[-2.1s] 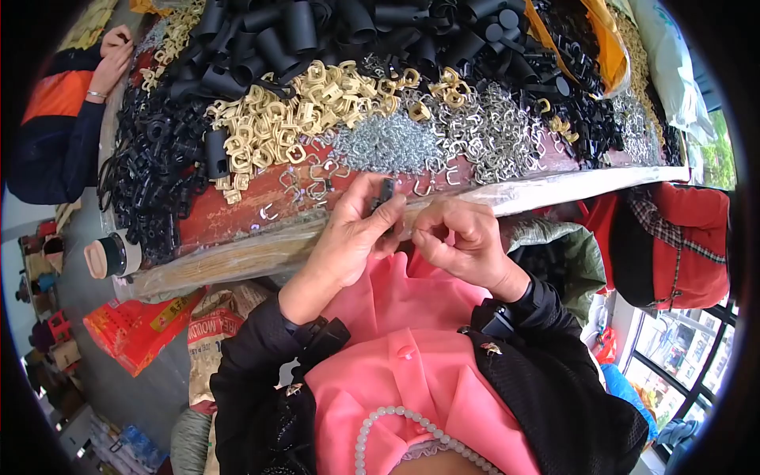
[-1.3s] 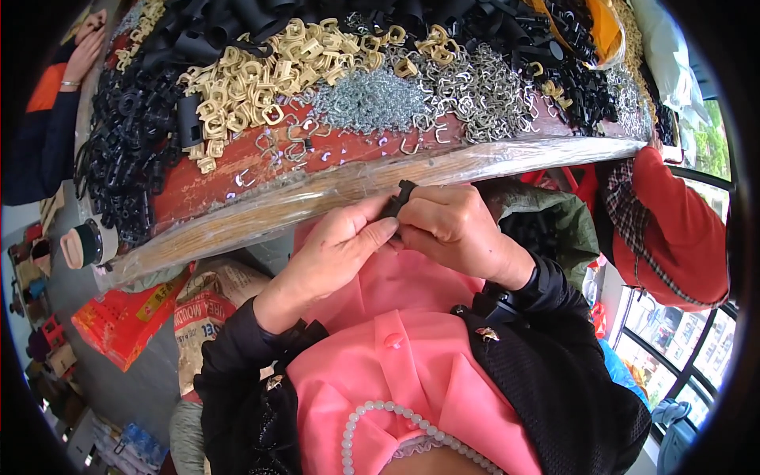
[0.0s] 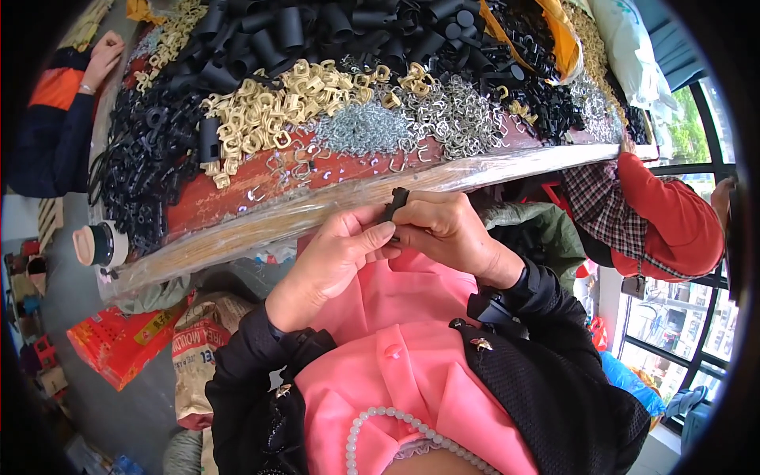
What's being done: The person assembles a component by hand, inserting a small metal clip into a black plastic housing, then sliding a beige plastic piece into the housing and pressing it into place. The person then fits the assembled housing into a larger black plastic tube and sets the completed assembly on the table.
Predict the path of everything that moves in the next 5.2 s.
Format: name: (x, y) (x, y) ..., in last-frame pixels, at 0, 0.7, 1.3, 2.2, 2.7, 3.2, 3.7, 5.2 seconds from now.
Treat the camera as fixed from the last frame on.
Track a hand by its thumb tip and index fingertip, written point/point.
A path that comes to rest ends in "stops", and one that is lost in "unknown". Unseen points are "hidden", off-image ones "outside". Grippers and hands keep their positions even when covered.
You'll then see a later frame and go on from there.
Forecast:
black plastic housing: (395, 207) (339, 230) (424, 165) (350, 194) (365, 176) (393, 218) (392, 209) (383, 164)
left hand: (389, 224)/(405, 215) (322, 244)/(342, 228) (413, 174)/(422, 164) (342, 205)/(363, 187) (357, 182)/(372, 171) (374, 222)/(396, 216) (378, 222)/(392, 209) (368, 180)/(376, 168)
right hand: (400, 232)/(399, 224) (457, 164)/(456, 150) (434, 201)/(437, 176) (379, 246)/(376, 228) (382, 212)/(385, 201) (405, 235)/(404, 225) (408, 212)/(411, 201) (398, 165)/(405, 150)

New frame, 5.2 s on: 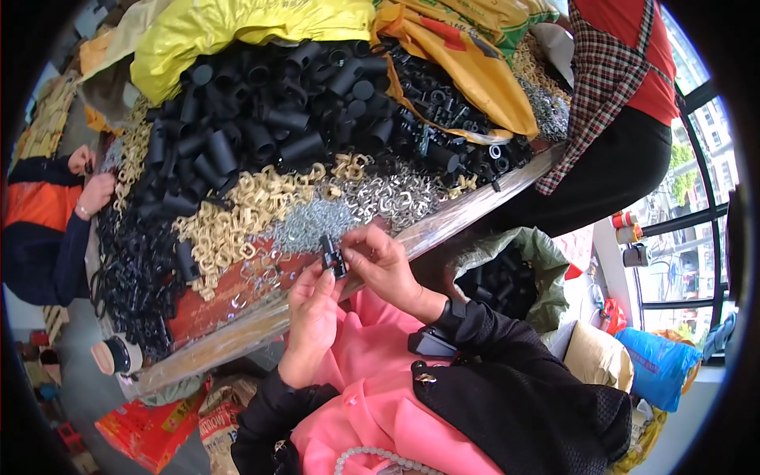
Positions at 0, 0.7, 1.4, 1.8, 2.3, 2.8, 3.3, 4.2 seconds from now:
black plastic housing: (332, 256) (310, 262) stops
orange woven sack: (457, 59) (457, 59) (457, 59) (457, 59) (457, 59) (455, 3) (453, 19) (448, 25)
left hand: (323, 274)/(328, 261) (302, 280)/(303, 264) (303, 284)/(301, 264) (303, 279)/(305, 264) (302, 277)/(304, 260) stops
right hand: (346, 253)/(349, 238) (467, 102)/(487, 105) (471, 105)/(475, 108) (471, 107)/(474, 111) (473, 107)/(476, 112) (471, 108)/(473, 112) (487, 104)/(480, 114) (494, 102)/(489, 104)

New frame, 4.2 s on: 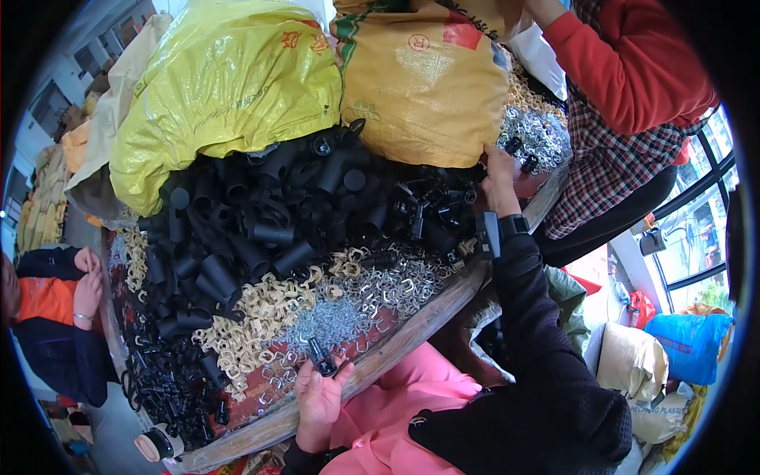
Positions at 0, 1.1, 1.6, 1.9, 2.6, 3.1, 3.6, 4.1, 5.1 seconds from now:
orange woven sack: (422, 83) (406, 60) (397, 41) (399, 34) (389, 54) (393, 69) (394, 81) stops
right hand: (486, 144)/(481, 146) (427, 98)/(436, 86) (420, 63)/(431, 57) (423, 54)/(432, 58) outside outside (448, 175)/(446, 160) (431, 247)/(434, 223) (365, 380)/(358, 362)

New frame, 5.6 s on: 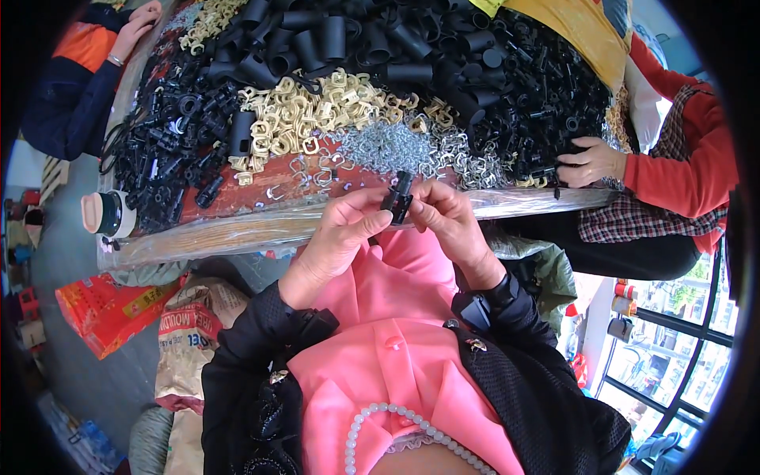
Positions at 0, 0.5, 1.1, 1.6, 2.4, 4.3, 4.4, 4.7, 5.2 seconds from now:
black plastic housing: (398, 198) (404, 205) (388, 212) (397, 218) (394, 226) (378, 268) (378, 268) (379, 257) (317, 230)
small metal clip: (411, 204) (418, 209) (402, 219) (403, 228) hidden hidden hidden hidden hidden
beige plastic piece: hidden hidden hidden hidden hidden (390, 260) (390, 260) (376, 257) (317, 235)
left hand: (381, 213)/(392, 194) (389, 223)/(401, 206) (366, 224)/(386, 208) (378, 229)/(395, 216) (383, 237)/(398, 228) (367, 252)/(387, 258) (368, 253)/(388, 260) (365, 251)/(382, 254) unknown
right hand: (412, 208)/(410, 206) (420, 216)/(417, 216) (410, 218)/(410, 219) (408, 233)/(412, 227) (396, 246)/(408, 226) (402, 282)/(385, 251) (401, 283)/(384, 252) (384, 270)/(369, 240) (341, 193)/(332, 175)

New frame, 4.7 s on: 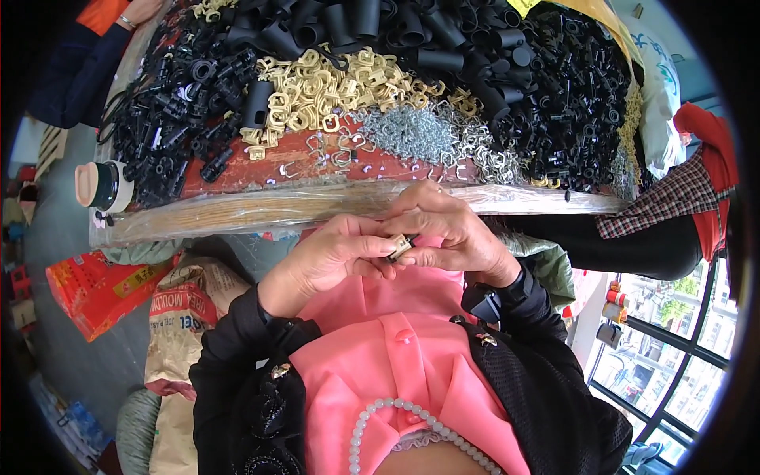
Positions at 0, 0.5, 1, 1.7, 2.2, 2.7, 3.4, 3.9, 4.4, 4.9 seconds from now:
black plastic housing: (401, 246) (336, 213) (280, 185) (345, 175) (351, 176) (286, 179) (274, 184) (349, 164) (444, 159) (468, 169)
beige plastic piece: (398, 246) (335, 218) (281, 194) (344, 187) (351, 185) (287, 188) (274, 194) (348, 174) (440, 168) (463, 180)
black plastic tube: (489, 101) (489, 101) (489, 101) (489, 101) (489, 101) (489, 101) (489, 101) (540, 106) (533, 108) (533, 108)
right hand: (406, 259)/(394, 227) (360, 175)/(352, 156) (350, 138)/(347, 123) (484, 158)/(488, 155) (460, 170)/(462, 159) (377, 171)/(372, 160) (534, 115)/(541, 109) (542, 104)/(546, 105) (522, 144)/(520, 139) (507, 187)/(501, 167)

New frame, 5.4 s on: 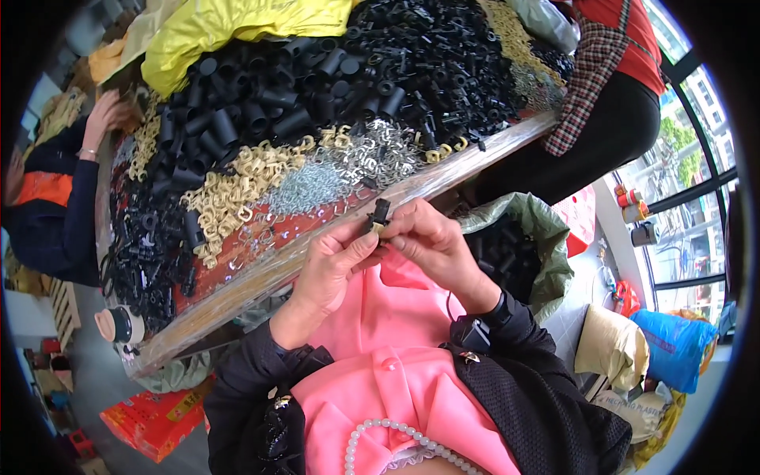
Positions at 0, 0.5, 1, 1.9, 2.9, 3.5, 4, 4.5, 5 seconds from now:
black plastic housing: (378, 218) (416, 195) (351, 180) (323, 172) (299, 177) (303, 179) (333, 187) (329, 205) (348, 217)
beige plastic piece: (376, 229) (361, 206) (349, 188) (317, 179) (293, 182) (296, 181) (333, 186) (330, 204) (351, 215)
black plastic tube with side opening: hidden hidden hidden (341, 138) (307, 157) (340, 162) (372, 181) (366, 200) (378, 220)
black plastic tube with strap: hidden hidden hidden (373, 127) (346, 131) (336, 144) stops
left hand: (370, 234)/(380, 218) (403, 199)/(417, 203) (341, 185)/(354, 189) (314, 178)/(321, 172) (288, 183)/(300, 173) (287, 184)/(300, 172) (332, 186)/(337, 178) (333, 204)/(340, 198) (353, 214)/(358, 206)
right hand: (394, 239)/(389, 225) (411, 210)/(417, 186) (374, 172)/(375, 146) (351, 128)/(351, 121) (345, 95)/(344, 84) (353, 190)/(347, 152) (379, 198)/(367, 166) (375, 223)/(361, 185) (373, 241)/(361, 198)

